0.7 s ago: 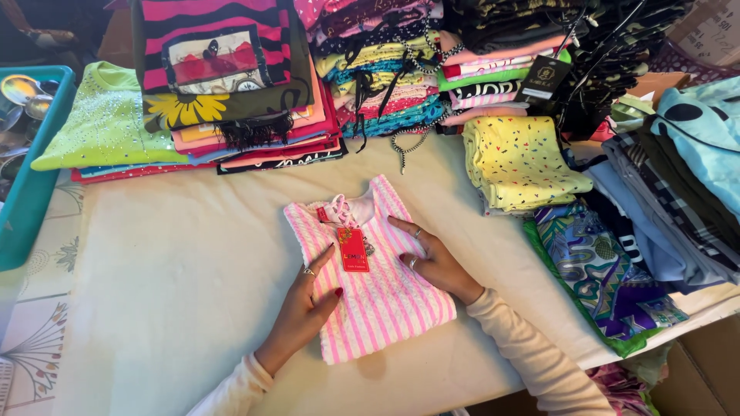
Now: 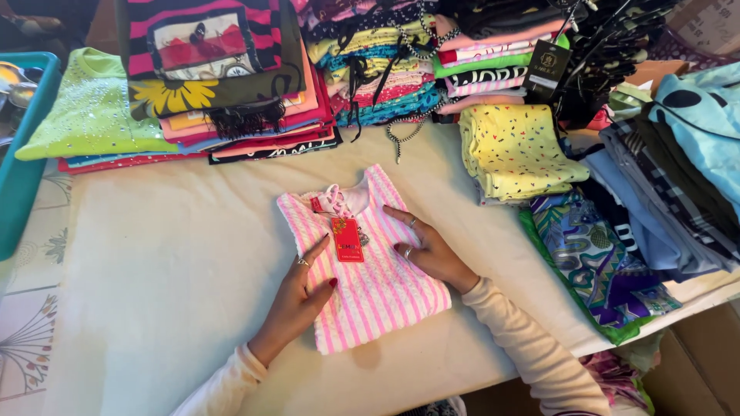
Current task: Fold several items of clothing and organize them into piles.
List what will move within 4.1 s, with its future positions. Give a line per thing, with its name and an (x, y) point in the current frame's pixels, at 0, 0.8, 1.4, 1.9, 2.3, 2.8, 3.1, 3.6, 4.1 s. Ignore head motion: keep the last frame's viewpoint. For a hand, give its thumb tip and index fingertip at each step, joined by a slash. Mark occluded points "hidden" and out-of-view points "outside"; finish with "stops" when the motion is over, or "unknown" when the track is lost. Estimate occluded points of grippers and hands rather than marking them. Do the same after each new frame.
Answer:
pink and white striped folded top: (364, 266) (357, 266) (190, 7) (218, 20) (224, 17) (225, 16) (238, 11) (211, 16) (217, 5)
left hand: (334, 285)/(327, 238) (328, 286)/(309, 221) (122, 11)/outside (159, 52)/(140, 14) (274, 69)/(245, 27) (284, 123)/(251, 58) (274, 107)/(259, 41) (292, 144)/(263, 79) (278, 136)/(256, 59)
right hand: (400, 252)/(384, 211) (402, 251)/(378, 202) outside outside (207, 2)/outside outside outside (244, 62)/outside (346, 209)/(330, 178)

